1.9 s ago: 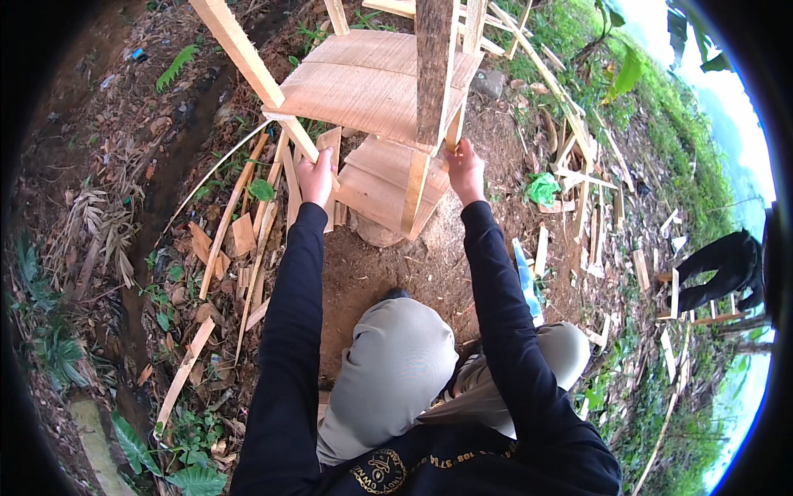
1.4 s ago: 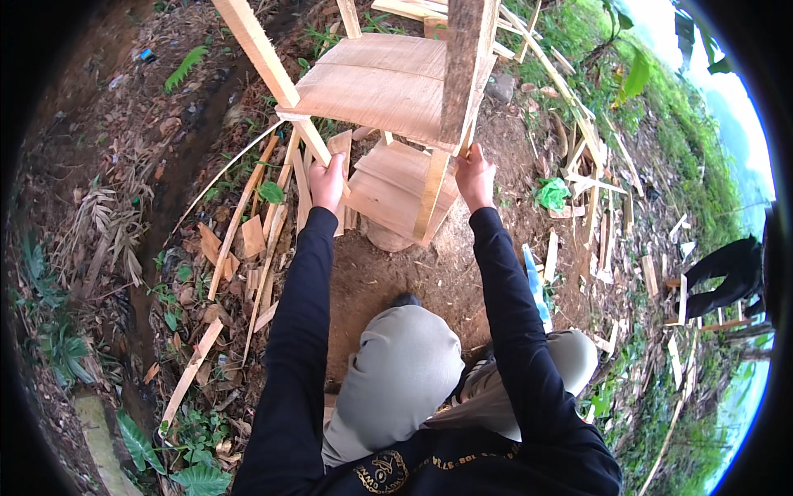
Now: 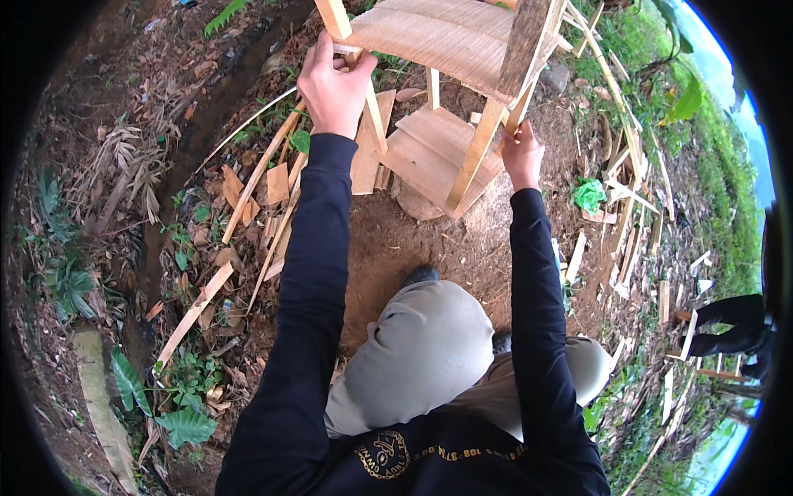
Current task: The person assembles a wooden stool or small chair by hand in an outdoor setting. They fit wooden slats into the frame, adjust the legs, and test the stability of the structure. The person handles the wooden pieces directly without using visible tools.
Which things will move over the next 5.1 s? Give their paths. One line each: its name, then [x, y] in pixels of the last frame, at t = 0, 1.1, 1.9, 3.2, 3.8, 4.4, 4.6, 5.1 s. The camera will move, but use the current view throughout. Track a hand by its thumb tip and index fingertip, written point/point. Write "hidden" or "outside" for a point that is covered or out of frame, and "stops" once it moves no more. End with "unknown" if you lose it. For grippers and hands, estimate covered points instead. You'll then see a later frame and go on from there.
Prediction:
three-tier wooden shelf frame: [444, 43] [439, 43] [440, 41] outside [418, 8] outside outside [342, 10]
left hand: [367, 52]/[331, 28] [362, 53]/[341, 32] outside/[327, 1] [329, 27]/[313, 14] [326, 27]/[312, 14] [334, 27]/[317, 12] [338, 32]/[321, 16] [327, 33]/[311, 14]
right hand: [505, 132]/[516, 131] [505, 132]/[516, 131] [503, 135]/[512, 128] [480, 132]/[485, 109] [469, 125]/[485, 111] [448, 198]/[464, 184] [458, 191]/[469, 182] [506, 129]/[521, 125]

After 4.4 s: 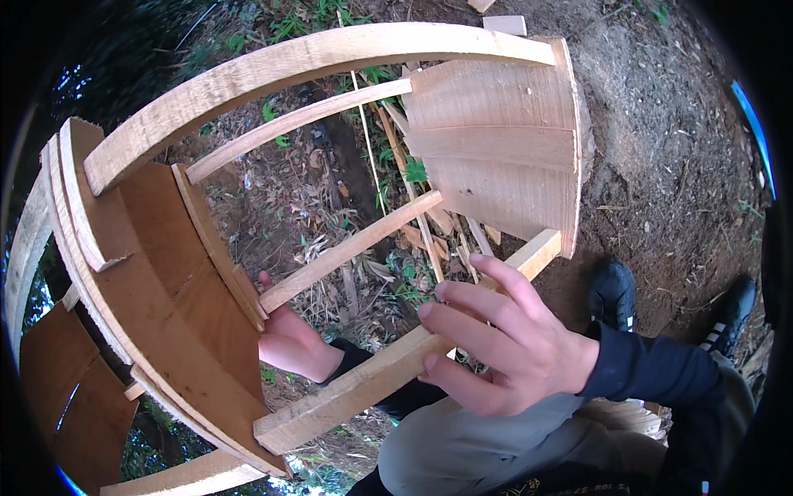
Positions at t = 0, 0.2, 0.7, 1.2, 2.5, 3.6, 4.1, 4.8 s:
three-tier wooden shelf frame: [167, 298] [183, 289] [215, 269] [208, 278] [257, 231] [202, 309] [202, 342] [262, 150]
left hand: [224, 327]/[217, 294] [227, 331]/[220, 297] [230, 326]/[220, 296] [229, 333]/[225, 298] [240, 312]/[234, 284] [268, 266]/[247, 259] [383, 260]/[367, 254] [531, 112]/[489, 98]
right hand: [445, 371]/[440, 358] [434, 379]/[437, 362] [327, 321]/[327, 264] [74, 212]/[178, 173] unknown

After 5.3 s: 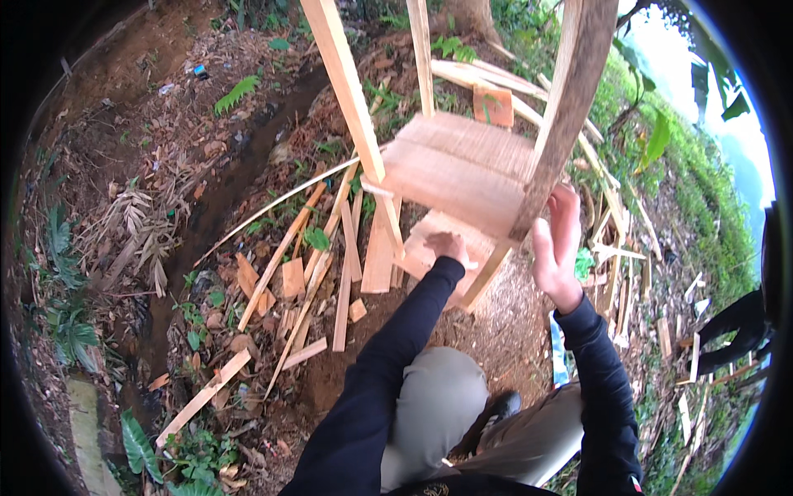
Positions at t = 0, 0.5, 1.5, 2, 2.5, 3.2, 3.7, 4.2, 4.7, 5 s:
three-tier wooden shelf frame: [458, 171] [452, 177] [440, 170] [441, 173] [435, 171] [434, 171] [435, 172] [417, 165] [433, 175] [431, 173]
left hand: [474, 266]/[448, 235] [470, 261]/[445, 226] [462, 258]/[444, 234] [460, 259]/[443, 235] [462, 261]/[442, 232] [461, 258]/[441, 233] [461, 261]/[442, 235] [446, 253]/[431, 226] [452, 256]/[442, 240] [458, 259]/[442, 238]
right hand: [536, 214]/[544, 185] [527, 200]/[548, 181] [522, 195]/[509, 194] [519, 197]/[504, 195] [521, 194]/[502, 199] [549, 222]/[531, 235] [538, 263]/[539, 271] [502, 267]/[508, 283] [488, 273]/[489, 287] [486, 275]/[488, 287]

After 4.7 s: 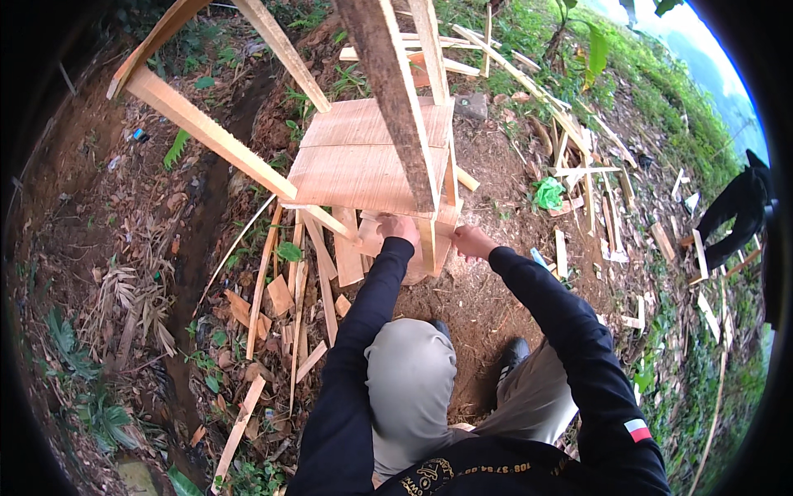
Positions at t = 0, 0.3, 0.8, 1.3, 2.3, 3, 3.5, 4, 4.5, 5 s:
three-tier wooden shelf frame: [365, 157] [363, 156] [350, 156] [358, 159] [364, 152] [363, 138] [372, 137] [371, 129] [394, 134] [386, 145]
left hand: [410, 227]/[397, 215] [416, 228]/[395, 213] [410, 227]/[398, 208] [411, 238]/[403, 217] [418, 240]/[407, 214] [411, 221]/[388, 214] [414, 223]/[393, 212] [412, 221]/[394, 218] [357, 211]/[359, 220] [371, 213]/[365, 224]
right hand: [446, 232]/[453, 245] [445, 235]/[453, 246] [436, 237]/[438, 235] [439, 249]/[444, 234] [444, 229]/[443, 242] [444, 226]/[441, 241] [443, 223]/[439, 234] [440, 223]/[440, 226] [444, 225]/[443, 228] [438, 221]/[442, 226]

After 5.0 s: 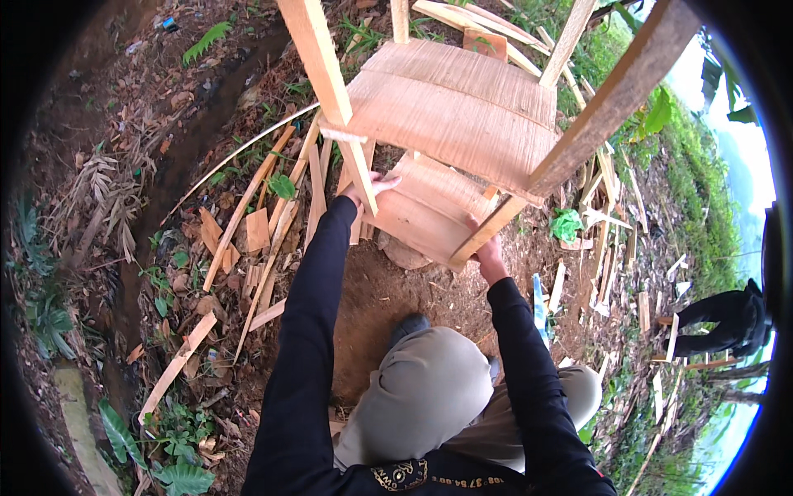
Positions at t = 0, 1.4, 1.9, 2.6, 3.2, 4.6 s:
three-tier wooden shelf frame: [446, 114] [351, 89] [360, 92] [428, 113] [503, 116] [510, 122]
flat wooden slat: [316, 177] [316, 177] [316, 177] [316, 177] [316, 177] [312, 221]
left hand: [401, 179]/[388, 188] [364, 187]/[359, 182] [380, 189]/[373, 190] [401, 190]/[382, 195] [337, 249]/[334, 258] [305, 262]/[309, 257]
right hand: [472, 217]/[471, 222] [464, 203]/[464, 212] [461, 204]/[462, 209] [480, 212]/[475, 212] [486, 203]/[484, 207] [487, 206]/[486, 210]

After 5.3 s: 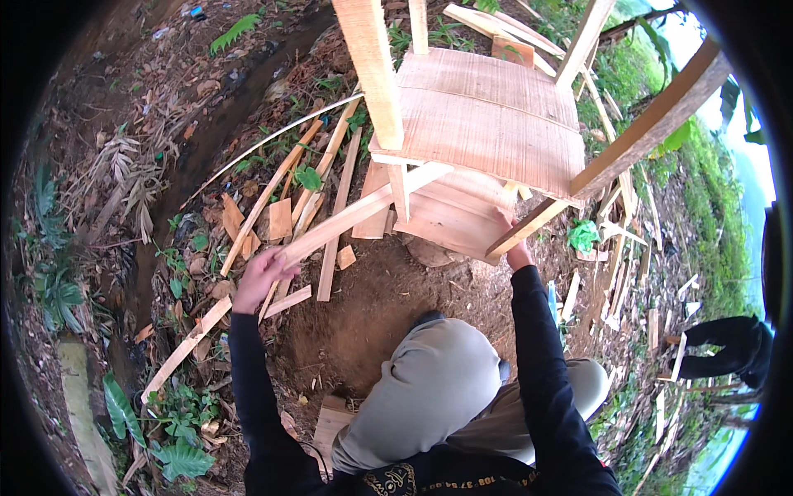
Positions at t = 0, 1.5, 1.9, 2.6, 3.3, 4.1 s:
flat wooden slat: [359, 213] [464, 174] [468, 175] stops
left hand: [285, 255]/[293, 251] [399, 154]/[395, 148] [419, 163]/[402, 143] [418, 155]/[409, 140] [405, 206]/[401, 188] [406, 205]/[403, 196]
right hand: [501, 213]/[497, 211] [498, 211]/[497, 213] [497, 210]/[497, 211] [498, 210]/[498, 213] [496, 212]/[514, 211] [496, 227]/[498, 221]

